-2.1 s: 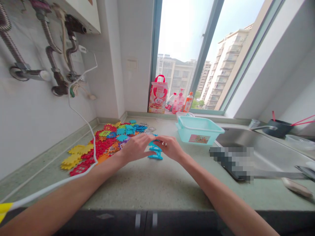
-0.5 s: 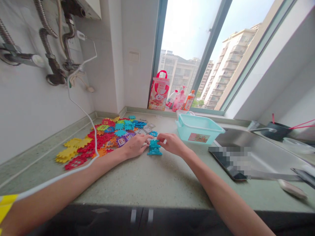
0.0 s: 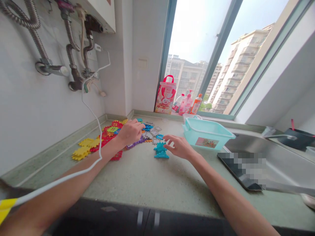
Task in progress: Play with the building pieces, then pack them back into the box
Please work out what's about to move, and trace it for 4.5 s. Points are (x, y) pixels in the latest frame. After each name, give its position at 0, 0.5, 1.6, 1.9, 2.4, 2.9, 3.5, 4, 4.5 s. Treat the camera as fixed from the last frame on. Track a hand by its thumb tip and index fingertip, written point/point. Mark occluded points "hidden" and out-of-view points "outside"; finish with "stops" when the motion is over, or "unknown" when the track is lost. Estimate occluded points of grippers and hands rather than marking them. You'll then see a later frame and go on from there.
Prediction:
teal square building piece: (129, 135) (129, 135) (130, 132) (130, 134) (154, 138) (164, 138) (164, 138) (164, 142) (162, 147)
left hand: (140, 131)/(144, 130) (128, 129)/(126, 126) (134, 134)/(126, 132) (134, 136)/(126, 133) (154, 143)/(156, 132) (156, 149)/(159, 140) (159, 148)/(156, 150) (156, 152)/(158, 144) (155, 151)/(158, 145)
right hand: (165, 146)/(162, 141) (166, 141)/(162, 137) (164, 141)/(162, 142) (162, 144)/(160, 144) (162, 141)/(161, 140) (168, 136)/(169, 138) (168, 136)/(169, 138) (168, 139)/(166, 139) (166, 145)/(165, 141)

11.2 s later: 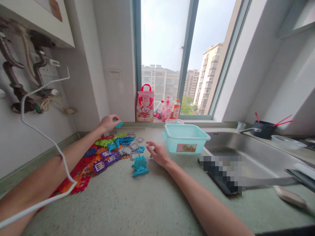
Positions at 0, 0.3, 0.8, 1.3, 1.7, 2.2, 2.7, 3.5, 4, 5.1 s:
stack of teal building pieces: (140, 167) (140, 167) (140, 167) (139, 164) (139, 163) (141, 161) (141, 159) (141, 164) (137, 164) (179, 128)
teal square building piece: (119, 125) (136, 150) (135, 161) (134, 156) hidden hidden hidden hidden hidden hidden
left hand: (121, 122)/(118, 122) (136, 146)/(134, 147) (119, 150)/(126, 145) (133, 155)/(135, 150) (139, 165)/(139, 150) (139, 173)/(140, 159) (137, 170)/(140, 154) (133, 173)/(140, 150) (135, 173)/(140, 153) (134, 168)/(135, 149)
right hand: (147, 147)/(145, 145) (138, 153)/(137, 148) (142, 156)/(142, 156) (143, 162)/(141, 158) (142, 155)/(142, 154) (144, 160)/(144, 157) (140, 167)/(143, 159) (150, 166)/(147, 167) (140, 176)/(140, 169) (178, 134)/(184, 128)

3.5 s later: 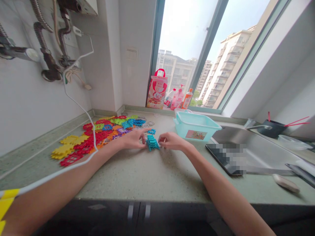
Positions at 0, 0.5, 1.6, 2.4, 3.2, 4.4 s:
stack of teal building pieces: (152, 142) (149, 141) (192, 114) hidden hidden hidden
small bunch of teal building pieces: (128, 123) (128, 123) (128, 123) (127, 124) (152, 130) (153, 129)
left hand: (147, 147)/(153, 130) (149, 148)/(153, 132) (147, 144)/(148, 129) (127, 128)/(124, 123) (149, 137)/(147, 131) (154, 139)/(151, 123)
right hand: (162, 144)/(158, 145) (153, 150)/(153, 145) (191, 119)/(197, 115) (163, 130)/(161, 125) (153, 137)/(151, 134) (157, 133)/(156, 132)

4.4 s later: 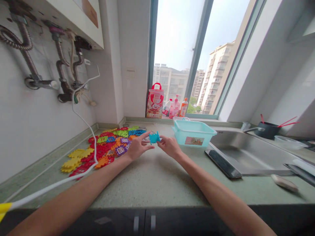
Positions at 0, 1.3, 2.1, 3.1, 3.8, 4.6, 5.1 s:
blue openwork building piece: (152, 140) (152, 140) (158, 143) (163, 139) (155, 147) (192, 121) hidden
blue window building piece: (125, 140) (125, 140) hidden (155, 147) (154, 149) (193, 121) hidden
left hand: (155, 146)/(151, 132) (135, 143)/(136, 139) unknown
right hand: (158, 141)/(157, 140) (187, 126)/(186, 120) (158, 148)/(158, 146) (162, 143)/(161, 137) (153, 152)/(153, 148) (189, 122)/(191, 120) (186, 126)/(187, 125)

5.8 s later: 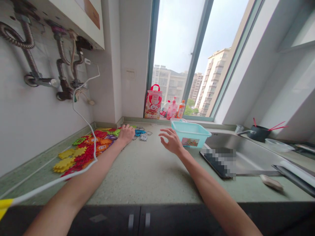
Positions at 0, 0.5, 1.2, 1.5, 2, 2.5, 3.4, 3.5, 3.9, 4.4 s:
blue openwork building piece: hidden (154, 141) (152, 149) (153, 150) (159, 145) (154, 148) (185, 126) hidden hidden hidden
blue window building piece: hidden hidden hidden hidden (148, 140) (153, 146) (185, 125) hidden hidden hidden
left hand: (134, 131)/(134, 132) (153, 141)/(152, 141) (124, 136)/(126, 131) (126, 135)/(125, 132) (147, 144)/(148, 138) (143, 139)/(141, 143) (144, 152)/(143, 146) (143, 154)/(140, 148) (139, 143)/(138, 140) (133, 135)/(136, 134)
right hand: (162, 138)/(158, 136) (157, 142)/(155, 142) (157, 147)/(157, 148) (152, 155)/(152, 149) (160, 149)/(158, 144) (156, 151)/(154, 148) (185, 127)/(188, 122) (182, 127)/(185, 120) (146, 143)/(145, 134) (138, 134)/(140, 133)

